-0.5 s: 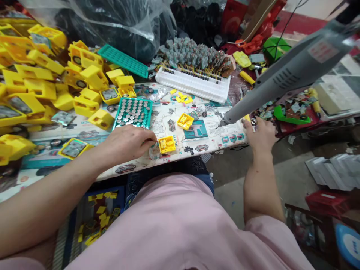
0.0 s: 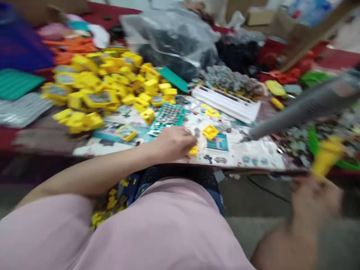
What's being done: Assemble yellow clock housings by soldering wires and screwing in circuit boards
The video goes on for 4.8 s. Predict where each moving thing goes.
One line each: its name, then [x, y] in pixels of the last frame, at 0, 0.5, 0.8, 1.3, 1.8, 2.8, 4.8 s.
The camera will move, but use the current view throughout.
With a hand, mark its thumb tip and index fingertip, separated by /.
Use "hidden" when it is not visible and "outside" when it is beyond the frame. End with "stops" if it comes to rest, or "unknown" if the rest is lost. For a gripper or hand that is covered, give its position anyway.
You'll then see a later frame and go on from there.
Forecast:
yellow soldering iron: [260, 142] [239, 138] [194, 138] [222, 141] [216, 153] [204, 139] [223, 163]
left hand: [193, 145]/[193, 146] [234, 174]/[239, 143] [200, 120]/[207, 125] [223, 133]/[233, 134] [166, 140]/[168, 140] [182, 142]/[185, 146] [184, 140]/[185, 142]

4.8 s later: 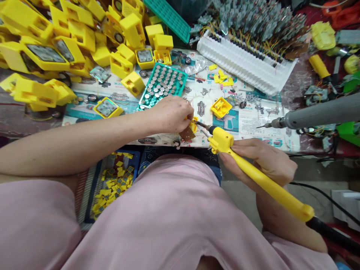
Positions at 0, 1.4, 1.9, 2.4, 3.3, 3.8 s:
yellow soldering iron: [242, 161] [264, 147] [209, 129] [201, 126] [210, 132] [216, 137]
yellow clock housing: [193, 125] [193, 125] [193, 124] [186, 124] [194, 130] [200, 134]
left hand: [185, 120]/[187, 121] [186, 119]/[186, 121] [189, 117]/[188, 118] [179, 150]/[183, 151] [166, 98]/[169, 98] [178, 122]/[182, 127]
right hand: [221, 153]/[230, 153] [237, 149]/[250, 119] [187, 142]/[194, 126] [184, 134]/[186, 122] [191, 140]/[198, 126] [198, 144]/[201, 133]

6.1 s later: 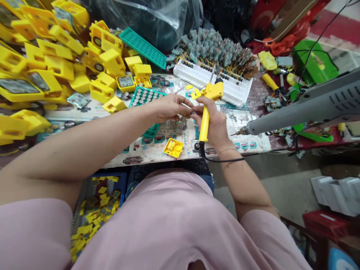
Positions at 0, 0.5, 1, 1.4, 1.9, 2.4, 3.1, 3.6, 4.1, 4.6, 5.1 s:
yellow soldering iron: [206, 111] [215, 108] [213, 108] [211, 110] [209, 113] [214, 112] [207, 112] [205, 141] [195, 139] [203, 142] [240, 171]
left hand: [191, 112]/[194, 110] [191, 112]/[197, 108] [194, 114]/[196, 101] [196, 115]/[199, 102] [192, 114]/[198, 104] [190, 116]/[194, 108] [185, 118]/[192, 111] [182, 132]/[184, 131] [165, 133]/[166, 135] [169, 140]/[167, 142] [170, 143]/[166, 146]
right hand: [193, 114]/[195, 102] [209, 109]/[205, 97] [200, 108]/[199, 98] [197, 113]/[197, 100] [197, 114]/[197, 103] [209, 112]/[205, 101] [200, 115]/[195, 104] [178, 156]/[192, 133] [177, 153]/[179, 133] [182, 147]/[185, 137] [222, 166]/[228, 150]

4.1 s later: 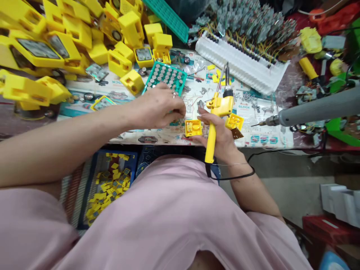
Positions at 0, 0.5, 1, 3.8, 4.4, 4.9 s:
yellow soldering iron: [214, 124] [224, 127] [267, 162] [224, 126] [163, 120] [159, 124]
yellow clock housing: [193, 128] [193, 127] [194, 126] [172, 131] stops
small wired circuit board: hidden hidden hidden [43, 5] [114, 103] hidden
left hand: [182, 114]/[182, 118] [185, 123]/[181, 126] [185, 126]/[180, 129] outside/[23, 2] [119, 102]/[121, 91] [132, 129]/[139, 124]
right hand: [192, 138]/[199, 116] [199, 131]/[205, 120] [243, 155]/[258, 137] [202, 124]/[204, 112] [137, 140]/[139, 114] [148, 133]/[133, 125]

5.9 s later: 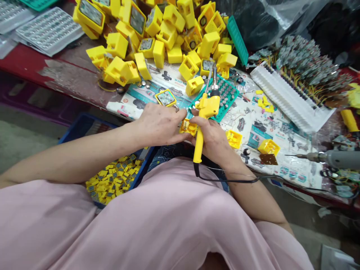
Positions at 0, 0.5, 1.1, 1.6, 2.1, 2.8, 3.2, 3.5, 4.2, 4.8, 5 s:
yellow soldering iron: [202, 125] [222, 134] [266, 158] [233, 155] [230, 155] [239, 155] [238, 155] [242, 153] [247, 153] stops
yellow clock housing: [189, 127] [192, 128] [191, 123] [191, 123] [191, 123] [192, 120] stops
left hand: [188, 133]/[179, 121] [180, 130]/[175, 127] [183, 121]/[183, 118] [182, 119]/[181, 120] [182, 119]/[180, 120] [182, 119]/[181, 121] [180, 119]/[181, 120] [182, 119]/[182, 121] [183, 120]/[182, 123] stops
right hand: [189, 136]/[190, 122] [196, 140]/[202, 129] [249, 148]/[258, 128] [218, 149]/[229, 143] [211, 147]/[222, 149] [216, 150]/[226, 152] [216, 152]/[225, 151] [218, 150]/[227, 150] [222, 148]/[230, 150] stops

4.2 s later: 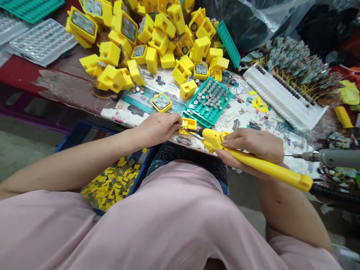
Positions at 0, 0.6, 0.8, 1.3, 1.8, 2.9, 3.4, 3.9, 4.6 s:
yellow soldering iron: [239, 155] [239, 154] [238, 156] [242, 154] [242, 158] [293, 183] [295, 206] [302, 200] [296, 189]
small wired circuit board: hidden hidden hidden hidden hidden [163, 85] [334, 105] hidden hidden
left hand: [178, 124]/[178, 127] [177, 125]/[177, 127] [177, 126]/[176, 128] [180, 126]/[178, 128] [180, 125]/[179, 128] [192, 58]/[179, 71] outside/[356, 104] [309, 58]/[313, 44] [313, 31]/[281, 37]
right hand: [215, 151]/[223, 153] [214, 150]/[222, 153] [214, 152]/[222, 154] [218, 150]/[223, 141] [217, 153]/[228, 153] [270, 168]/[284, 158] [281, 195]/[297, 187] [287, 189]/[305, 184] [284, 179]/[294, 172]

